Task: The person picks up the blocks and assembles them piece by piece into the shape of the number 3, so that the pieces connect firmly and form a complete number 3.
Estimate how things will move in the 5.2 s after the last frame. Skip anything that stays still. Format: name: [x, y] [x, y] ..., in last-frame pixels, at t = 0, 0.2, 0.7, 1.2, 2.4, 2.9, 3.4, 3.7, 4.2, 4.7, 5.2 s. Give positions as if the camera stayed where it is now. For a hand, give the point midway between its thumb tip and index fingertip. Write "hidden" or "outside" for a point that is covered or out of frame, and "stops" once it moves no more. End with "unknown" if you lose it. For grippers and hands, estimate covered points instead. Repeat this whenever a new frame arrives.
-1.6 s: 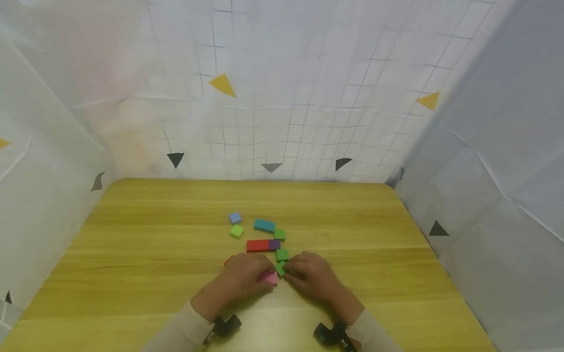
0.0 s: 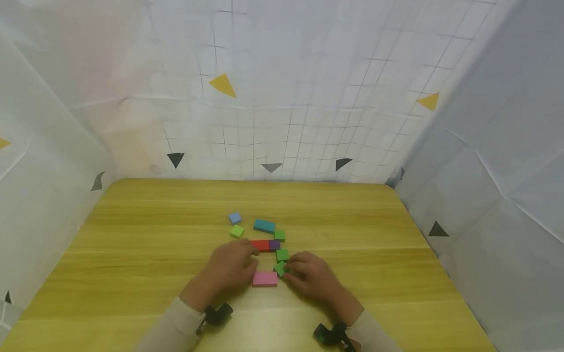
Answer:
small red square block: [230, 261] [230, 261] [230, 261] [232, 263] [240, 274] stops
left hand: [263, 260] [256, 260] [245, 263] [241, 266] [250, 279] stops

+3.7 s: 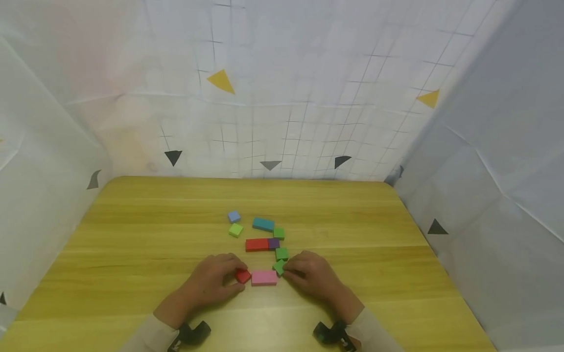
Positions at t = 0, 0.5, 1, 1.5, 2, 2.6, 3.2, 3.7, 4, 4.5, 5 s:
left hand: [252, 279] [252, 277] [252, 278] [253, 278] [253, 278] [252, 271] [248, 252] [250, 249] [252, 247] stops

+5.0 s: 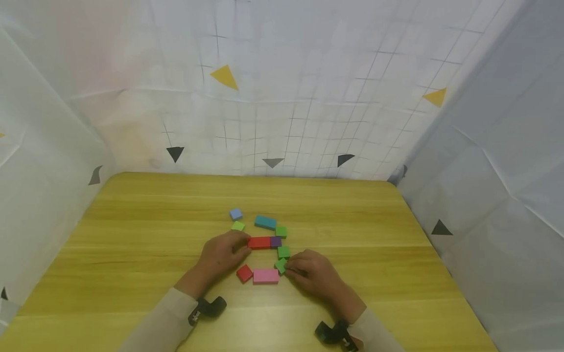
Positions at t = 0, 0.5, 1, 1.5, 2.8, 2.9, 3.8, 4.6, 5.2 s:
right hand: [291, 272] [293, 260] [281, 241] [276, 235] [257, 224] [257, 223] [251, 226] [243, 228] [246, 230]

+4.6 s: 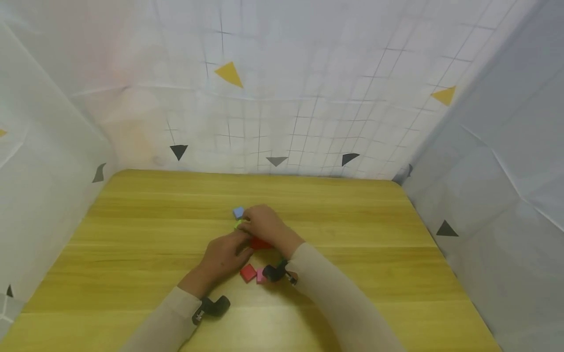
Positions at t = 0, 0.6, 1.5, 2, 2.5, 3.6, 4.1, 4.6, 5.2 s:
lime green square block: [240, 224] [240, 224] [243, 221] [248, 213] [254, 210] [267, 208] [277, 209] [283, 212] [286, 215]
right hand: [247, 227] [250, 229] [253, 226] [257, 218] [263, 216] [275, 214] [283, 214] [288, 213] [291, 215]

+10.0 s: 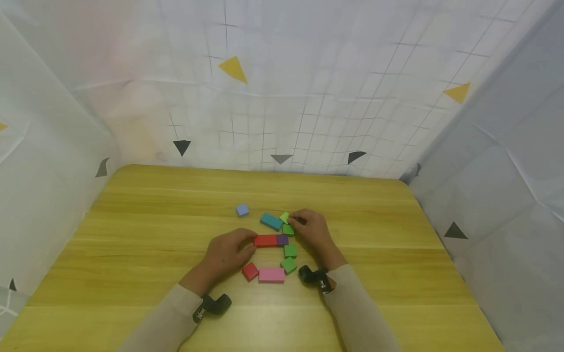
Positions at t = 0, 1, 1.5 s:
left hand: [262, 243] [263, 228] [266, 223]

